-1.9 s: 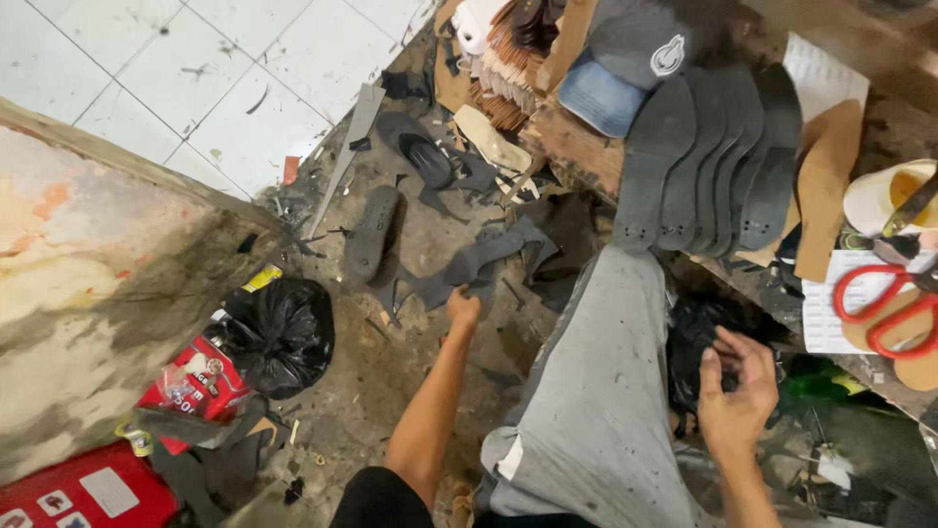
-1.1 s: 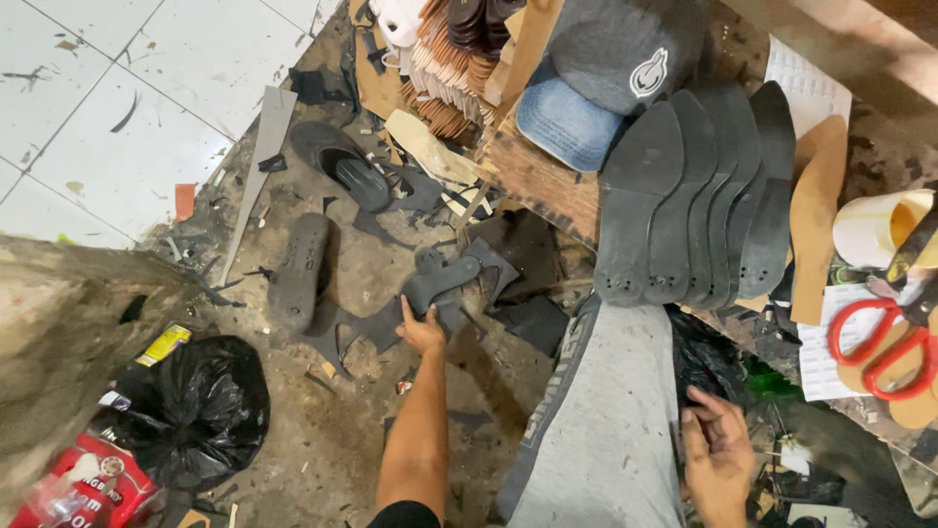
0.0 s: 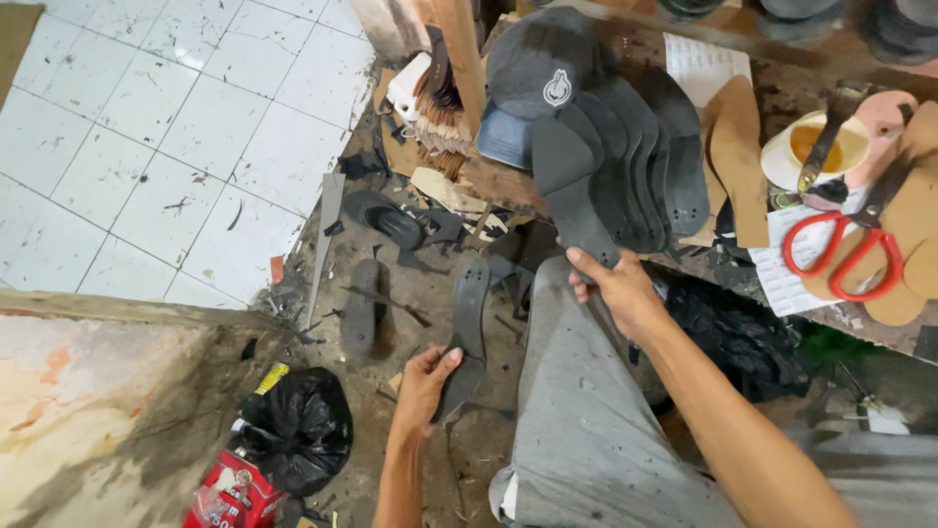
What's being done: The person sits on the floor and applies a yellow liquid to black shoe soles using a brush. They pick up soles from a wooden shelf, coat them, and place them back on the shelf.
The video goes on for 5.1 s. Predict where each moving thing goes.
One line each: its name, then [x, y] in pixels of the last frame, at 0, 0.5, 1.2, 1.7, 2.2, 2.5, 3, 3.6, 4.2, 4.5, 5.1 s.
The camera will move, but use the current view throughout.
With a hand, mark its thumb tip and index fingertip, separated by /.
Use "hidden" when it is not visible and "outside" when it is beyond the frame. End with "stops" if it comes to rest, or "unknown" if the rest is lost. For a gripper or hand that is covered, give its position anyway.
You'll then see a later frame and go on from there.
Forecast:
black pointed shoe sole: [467, 337] [521, 234] hidden hidden hidden hidden hidden hidden hidden hidden hidden
black pointed shoe sole: [572, 194] [591, 182] hidden hidden hidden hidden hidden hidden hidden hidden hidden
fanned bunch of black soles: [645, 164] [645, 164] [636, 148] [651, 109] [654, 91] [637, 88] [703, 97] stops
white cup of yellow glue: [815, 153] [815, 153] [815, 153] [815, 153] [815, 153] [815, 153] [815, 153] [815, 153] [815, 153] [865, 101] [846, 99]
glue brush: [822, 147] [822, 147] [822, 147] [822, 147] [822, 147] [822, 147] [822, 147] [822, 147] [822, 147] [910, 83] outside
black rubber offcut: [387, 302] [384, 256] stops
left hand: [460, 350]/[465, 353] [505, 214]/[522, 209] [605, 140]/[595, 134] [645, 147]/[604, 107] [614, 99]/[583, 80] [601, 120]/[570, 96] [615, 260]/[610, 221] [647, 317]/[651, 285] [862, 176]/[866, 80] [914, 141]/[908, 33] [904, 136]/[862, 53]
right hand: [572, 256]/[577, 254] [605, 224]/[594, 220] [611, 194]/[635, 154] [635, 157]/[703, 113] [641, 193]/[699, 152] [662, 271]/[685, 241] [724, 305]/[735, 289] [791, 326]/[798, 313] outside [907, 98]/[892, 78] outside

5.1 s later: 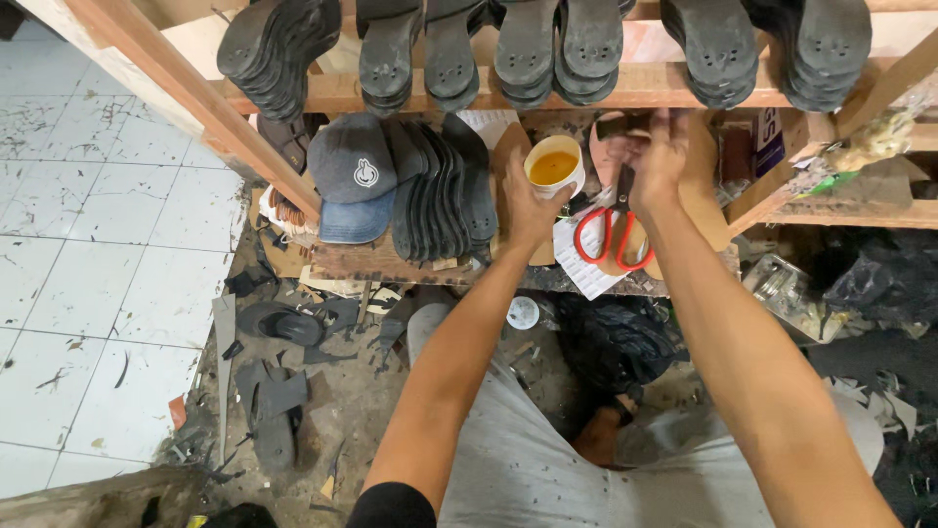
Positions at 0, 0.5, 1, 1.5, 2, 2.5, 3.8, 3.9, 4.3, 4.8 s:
white cup of yellow glue: [554, 166] [554, 212] [615, 223] [623, 233] [621, 221] stops
glue brush: [627, 129] [617, 225] [692, 168] [719, 214] [743, 213] [709, 184] [667, 157] [663, 156] [658, 158] [669, 154]
red-handled scissors: [617, 217] [619, 212] [654, 167] [666, 154] stops
stack of black pointed soles: [387, 53] [387, 53] [387, 53] [387, 53] [387, 53] [387, 53] [402, 11] [395, 10] [405, 4] [572, 18]
left hand: [574, 188]/[518, 144] [577, 237]/[521, 184] [631, 253]/[589, 188] [616, 242]/[607, 195] [804, 52]/[811, 2] [546, 53]/[551, 5] [416, 32]/[381, 33] [411, 28]/[378, 27] [403, 14]/[415, 18] [558, 42]/[564, 26]
right hand: [658, 109]/[661, 101] [609, 247]/[638, 228] [679, 182]/[689, 188] [722, 196]/[692, 208] [699, 211]/[691, 209] [701, 175]/[691, 175] [641, 159]/[634, 148] [639, 159]/[631, 149] [630, 158]/[620, 153] [633, 157]/[624, 153]

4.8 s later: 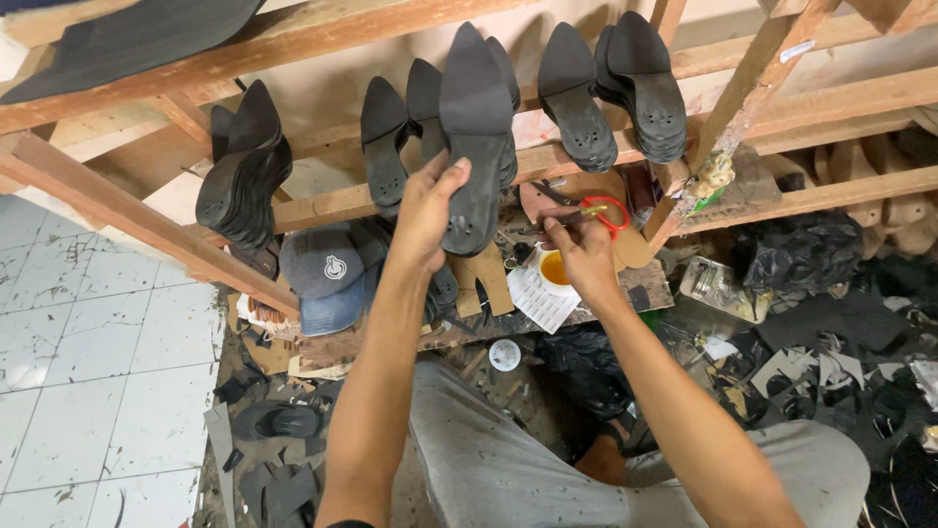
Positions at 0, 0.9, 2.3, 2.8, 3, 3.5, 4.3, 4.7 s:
black pointed shoe sole: hidden hidden [383, 274] [392, 256] [413, 282] [461, 281] [537, 292] [529, 265]
glue brush: [575, 217] [594, 208] [547, 219] [546, 217] [547, 218] [555, 227] [599, 228] [610, 219]
stack of black pointed soles: [475, 139] [515, 163] [338, 147] stops
left hand: [468, 164]/[471, 145] [513, 204]/[490, 171] [402, 282]/[359, 281] [414, 298]/[365, 292] [420, 300]/[406, 286] [458, 319]/[468, 306] [526, 312]/[538, 300] [512, 289]/[527, 275]
right hand: [550, 222]/[544, 219] [570, 217]/[563, 210] [530, 221]/[525, 218] [524, 225]/[519, 219] [528, 223]/[523, 220] [534, 236]/[528, 231] [582, 242]/[580, 228] [590, 232]/[588, 226]

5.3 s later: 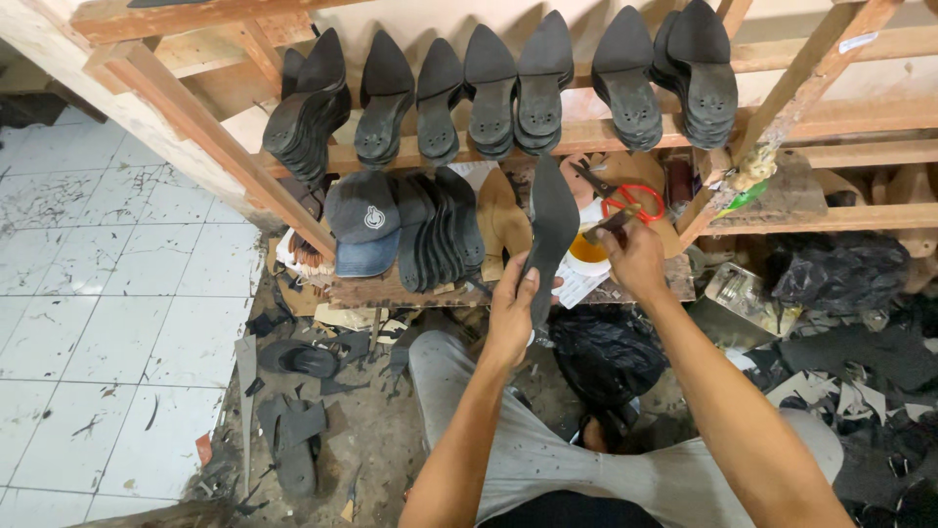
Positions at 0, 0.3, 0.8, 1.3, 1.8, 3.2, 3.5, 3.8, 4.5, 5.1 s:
black pointed shoe sole: [551, 238] [565, 239] [567, 254] [563, 251] [528, 264] [554, 254] [548, 257] [555, 251] [562, 251] [554, 250]
glue brush: [613, 221] [631, 223] [634, 215] [635, 210] [602, 244] [594, 231] [585, 231] [593, 239] [608, 194] [621, 223]
left hand: [535, 271]/[545, 253] [562, 298]/[554, 260] [560, 283]/[571, 269] [550, 278]/[563, 257] [530, 281]/[530, 265] [552, 265]/[553, 259] [551, 265]/[552, 264] [551, 264]/[555, 258] [559, 260]/[558, 257] [548, 263]/[549, 258]
right hand: [599, 235]/[607, 229] [610, 228]/[621, 202] [606, 227]/[621, 193] [611, 223]/[625, 194] [587, 246]/[592, 239] [582, 243]/[577, 220] [576, 244]/[568, 222] [596, 257]/[576, 236] [581, 206]/[590, 196] [596, 234]/[595, 217]

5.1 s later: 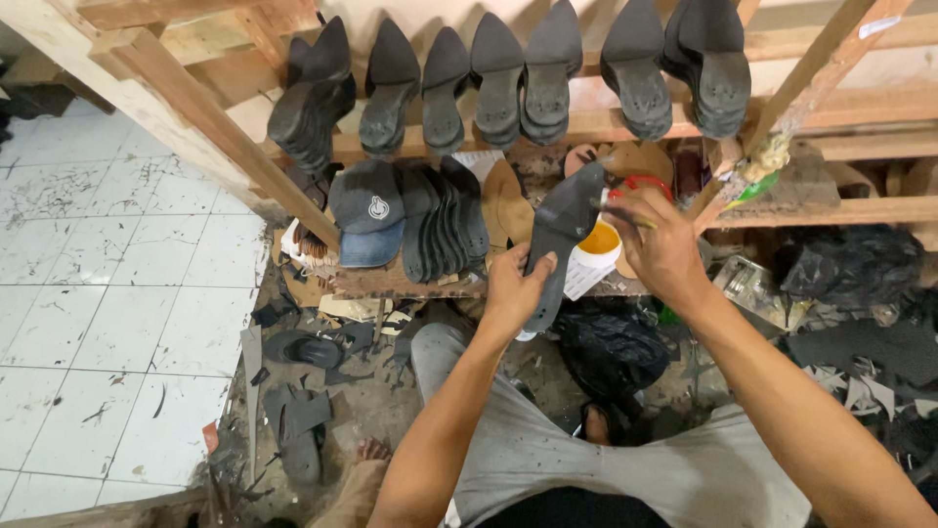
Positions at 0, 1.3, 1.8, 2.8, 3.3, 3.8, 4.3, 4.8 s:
black pointed shoe sole: [558, 242] [553, 262] [528, 282] [569, 202] [523, 194] [467, 235] [531, 255] [592, 301]
glue brush: [627, 214] [605, 186] [609, 213] [611, 182] [614, 266] [668, 221] [616, 212] [654, 174]
left hand: [553, 256]/[554, 250] [548, 276]/[551, 269] [529, 306]/[532, 287] [570, 245]/[568, 221] [536, 229]/[529, 215] [515, 253]/[470, 239] [480, 261]/[472, 250] [580, 243]/[585, 234]
right hand: [602, 226]/[601, 208] [594, 201]/[601, 192] [600, 231]/[613, 220] [597, 202]/[598, 191] [606, 274]/[599, 257] [640, 227]/[639, 222] [610, 233]/[624, 225] [632, 200]/[640, 192]

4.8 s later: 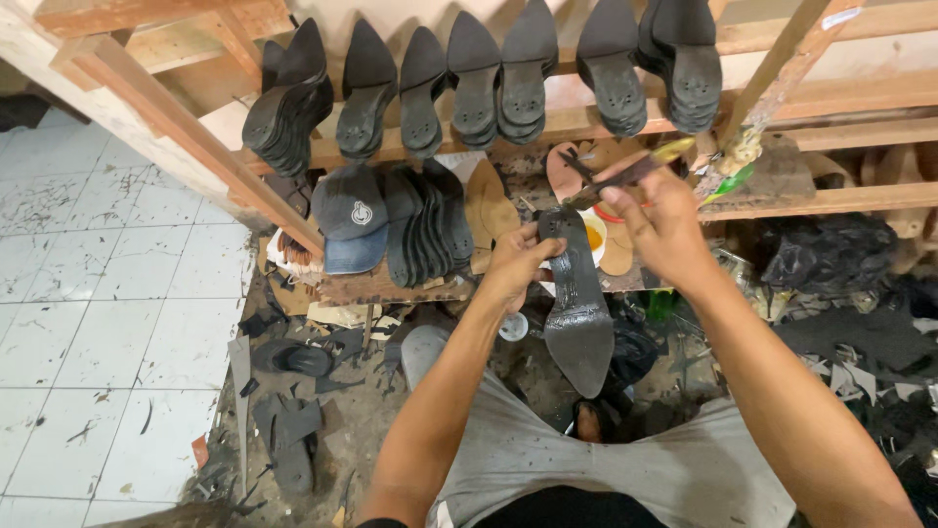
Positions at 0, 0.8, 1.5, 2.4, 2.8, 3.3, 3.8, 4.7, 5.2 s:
black pointed shoe sole: [576, 299] [563, 274] [553, 260] [567, 294] [559, 302] [559, 257] [500, 287] [533, 246] [537, 234]
glue brush: [630, 173] [606, 255] [590, 266] [594, 212] [580, 194] [616, 253] [596, 218] [636, 225] [626, 216]
left hand: [561, 243]/[567, 233] [537, 218]/[541, 214] [518, 209]/[524, 207] [546, 236]/[551, 230] [549, 247]/[553, 238] [555, 328]/[582, 303] [519, 324]/[511, 309] [538, 287]/[540, 272] [546, 276]/[549, 268]
right hand: [610, 199]/[618, 191] [596, 273]/[590, 258] [584, 288]/[576, 272] [584, 233]/[578, 221] [579, 208]/[580, 193] [586, 289]/[579, 255] [585, 226]/[588, 217] [608, 239]/[607, 228] [600, 227]/[596, 215]

